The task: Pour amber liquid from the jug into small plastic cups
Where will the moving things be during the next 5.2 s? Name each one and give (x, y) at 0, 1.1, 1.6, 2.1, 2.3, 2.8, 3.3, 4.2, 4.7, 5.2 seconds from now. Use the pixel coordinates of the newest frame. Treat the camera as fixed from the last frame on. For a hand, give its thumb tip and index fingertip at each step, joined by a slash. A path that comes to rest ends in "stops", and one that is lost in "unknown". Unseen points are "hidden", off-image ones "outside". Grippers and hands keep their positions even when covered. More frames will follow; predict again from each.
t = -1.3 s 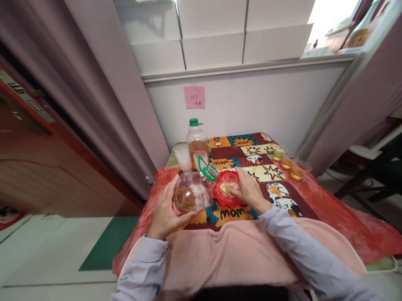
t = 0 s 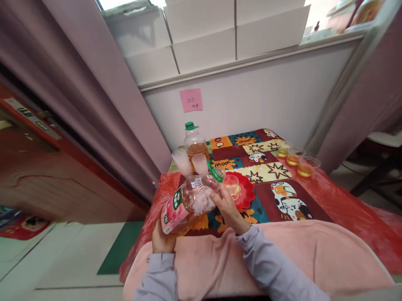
right hand: (209, 192)/(207, 182) (213, 188)/(208, 179) (218, 186)/(209, 180) (217, 184)/(208, 182) stops

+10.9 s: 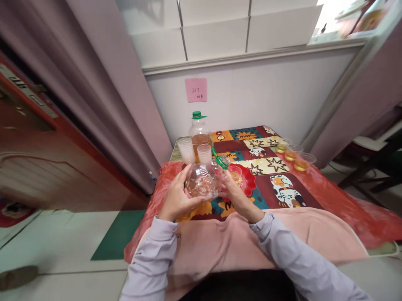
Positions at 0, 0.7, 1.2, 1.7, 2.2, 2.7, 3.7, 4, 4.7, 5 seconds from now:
clear jug with pink label and green handle: (202, 183) (197, 185) (195, 183) (194, 182) (194, 182) (193, 184) (194, 187) (194, 186) stops
small clear plastic cup: (235, 176) (232, 175) (284, 163) (314, 171) stops
small clear plastic cup: hidden hidden hidden hidden hidden hidden (202, 153) (202, 146) (233, 175) (234, 176)
left hand: (206, 197)/(191, 165) (201, 198)/(185, 166) (199, 194)/(183, 164) (197, 193)/(182, 164) (198, 194)/(182, 165) (197, 198)/(180, 166) (197, 207)/(181, 170) (198, 206)/(182, 169) (199, 199)/(183, 167) (201, 199)/(185, 167)
right hand: (223, 174)/(216, 166) (229, 177)/(232, 169) (280, 162)/(286, 157) (308, 169)/(320, 167) (308, 169)/(323, 166) (251, 151)/(248, 153) (207, 154)/(206, 155) (203, 147)/(206, 147) (236, 176)/(236, 178) (236, 178)/(235, 168)

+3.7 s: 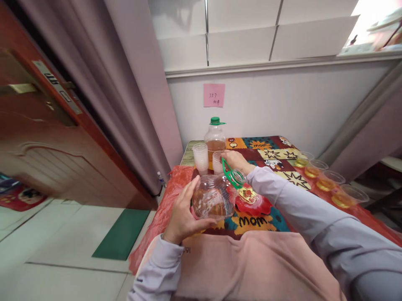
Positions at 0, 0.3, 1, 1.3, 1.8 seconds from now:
clear jug with pink label and green handle: (212, 198) (213, 197) (213, 196) (215, 197) (220, 195)
small clear plastic cup: (219, 160) (220, 152) (250, 187) (252, 189) (261, 189)
left hand: (216, 222)/(198, 178) (216, 221)/(200, 177) (218, 213)/(201, 174) (219, 213)/(203, 174) (228, 213)/(208, 172)
right hand: (223, 161)/(221, 162) (221, 154)/(223, 154) (254, 189)/(253, 190) (255, 192)/(253, 180) (234, 195)/(226, 180)

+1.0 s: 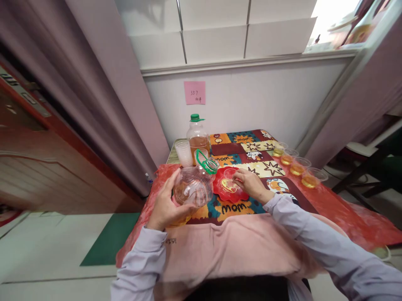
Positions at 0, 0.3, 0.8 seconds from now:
left hand: (196, 203)/(180, 170) (197, 203)/(182, 170) (204, 202)/(187, 168)
right hand: (233, 180)/(233, 181) (233, 182)/(232, 171) (206, 185)/(203, 173)

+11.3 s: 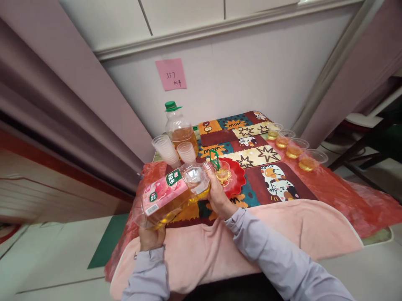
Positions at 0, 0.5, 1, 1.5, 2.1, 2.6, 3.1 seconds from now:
clear jug with pink label and green handle: (174, 192) (174, 192) (175, 191) (174, 192) (164, 196) (160, 191) (163, 189)
small clear plastic cup: (223, 171) (223, 171) (223, 171) (223, 171) (223, 171) (221, 173) (228, 163)
left hand: (143, 203)/(146, 191) (147, 202)/(146, 190) (141, 201)/(149, 190) (149, 203)/(154, 193) (167, 218)/(146, 171) (166, 214)/(144, 173) (172, 206)/(145, 170)
right hand: (209, 168)/(199, 167) (208, 168)/(198, 167) (207, 169)/(201, 165) (199, 169)/(198, 168) (174, 181)/(182, 171) (217, 176)/(221, 156) (226, 168)/(231, 158)

